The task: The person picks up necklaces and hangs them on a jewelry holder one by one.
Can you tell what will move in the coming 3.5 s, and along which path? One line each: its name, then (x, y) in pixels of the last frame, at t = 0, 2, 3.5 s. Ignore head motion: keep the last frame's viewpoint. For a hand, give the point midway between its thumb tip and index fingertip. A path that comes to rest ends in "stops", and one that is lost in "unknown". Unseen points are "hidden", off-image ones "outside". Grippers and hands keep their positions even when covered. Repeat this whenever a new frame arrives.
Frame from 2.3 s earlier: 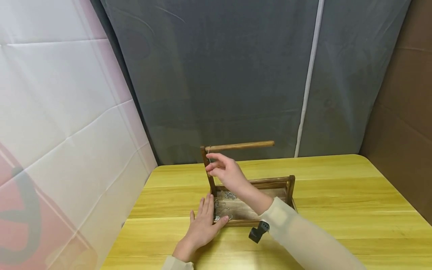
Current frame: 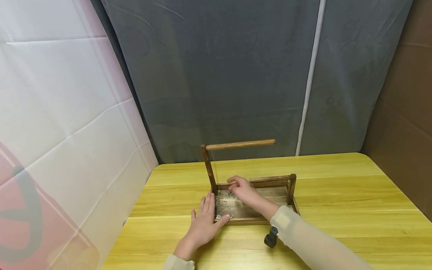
chunky silver chain necklace: (231, 194) (235, 196) (249, 204)

